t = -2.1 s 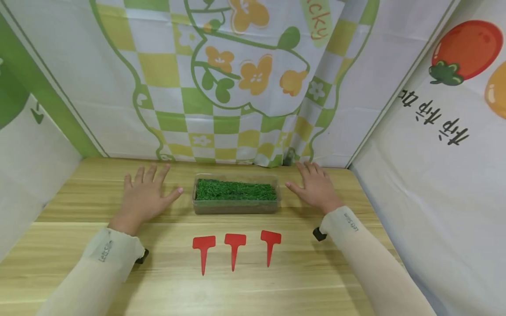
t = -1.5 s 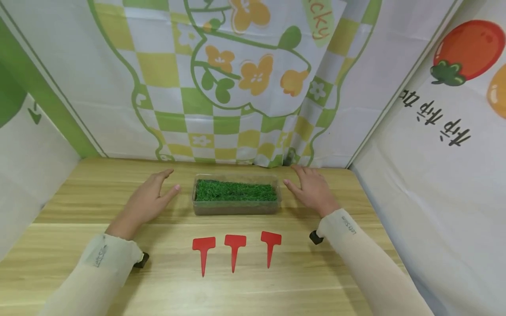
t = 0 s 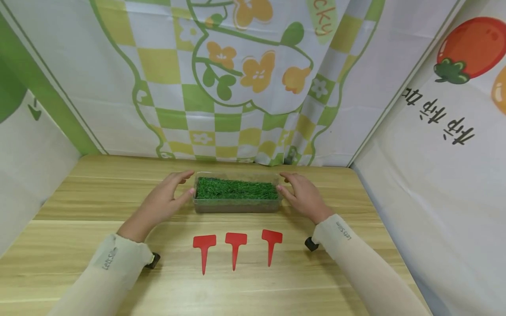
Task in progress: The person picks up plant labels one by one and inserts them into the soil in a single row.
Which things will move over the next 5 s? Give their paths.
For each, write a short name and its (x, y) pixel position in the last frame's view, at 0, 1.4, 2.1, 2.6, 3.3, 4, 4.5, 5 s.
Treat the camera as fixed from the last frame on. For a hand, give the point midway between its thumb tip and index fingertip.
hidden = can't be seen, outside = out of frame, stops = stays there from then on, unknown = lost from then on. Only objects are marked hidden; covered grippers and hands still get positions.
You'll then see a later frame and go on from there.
left hand: (190, 180) (193, 184) (192, 185) (192, 189) (192, 190) (191, 191) (192, 192) (187, 202)
right hand: (271, 180) (270, 183) (270, 185) (271, 187) stops

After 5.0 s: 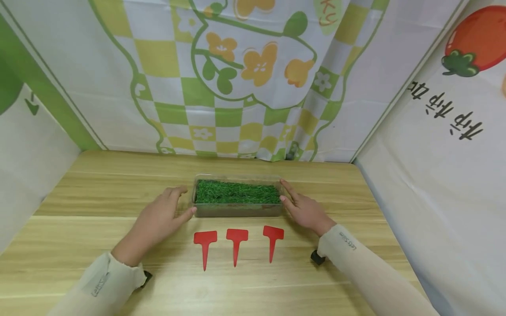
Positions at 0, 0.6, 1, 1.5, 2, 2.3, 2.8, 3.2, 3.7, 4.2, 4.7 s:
red T-shaped plant label: (206, 243) (206, 243) (206, 243) (206, 243) (206, 245) (208, 243) (208, 240) (207, 240) (207, 227) (207, 203) (209, 189)
left hand: (187, 198) (208, 237) (208, 252) (208, 250) (209, 249) (209, 246) (210, 239) (207, 230) (206, 220) (204, 198) (207, 183)

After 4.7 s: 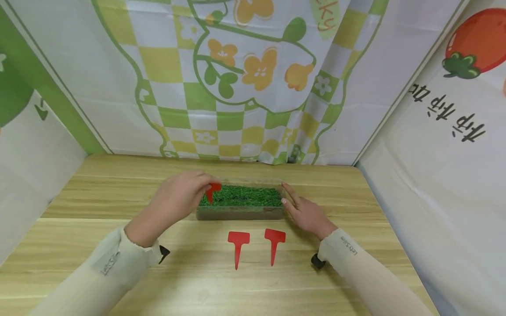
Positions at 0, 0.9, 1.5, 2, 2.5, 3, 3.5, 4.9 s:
left hand: (208, 185) (212, 185) (215, 187) (216, 187) (216, 188) (218, 186) (221, 193) (243, 243)

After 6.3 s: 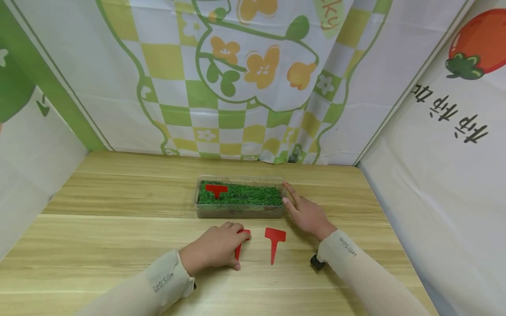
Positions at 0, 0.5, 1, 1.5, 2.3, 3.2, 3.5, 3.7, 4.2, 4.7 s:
red T-shaped plant label: (240, 244) (240, 244) (240, 244) (238, 245) (239, 243) (241, 243) (241, 242) (241, 241) (239, 242) (241, 233)
left hand: (239, 251) (241, 249) (241, 249) (240, 247) (240, 248) (239, 243) (240, 240) (241, 237) (241, 234) (243, 227)

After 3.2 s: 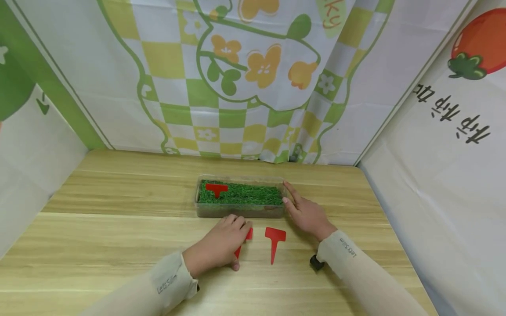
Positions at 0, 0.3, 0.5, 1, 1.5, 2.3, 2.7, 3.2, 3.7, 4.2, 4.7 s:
red T-shaped plant label: (241, 243) (241, 241) (241, 241) (239, 242) (241, 233) (245, 197) (242, 190) (240, 187) (241, 188) stops
left hand: (239, 242) (240, 240) (241, 236) (241, 234) (243, 227) (245, 193) (243, 185) (238, 182) (239, 184) (241, 187) (240, 188)

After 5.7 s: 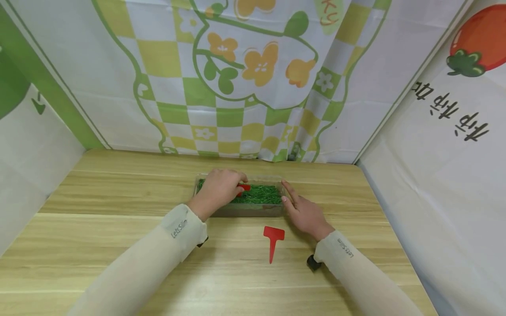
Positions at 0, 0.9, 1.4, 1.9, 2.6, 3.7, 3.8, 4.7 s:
left hand: (239, 186) (252, 191) (265, 236) (272, 247) (273, 248) (273, 242) stops

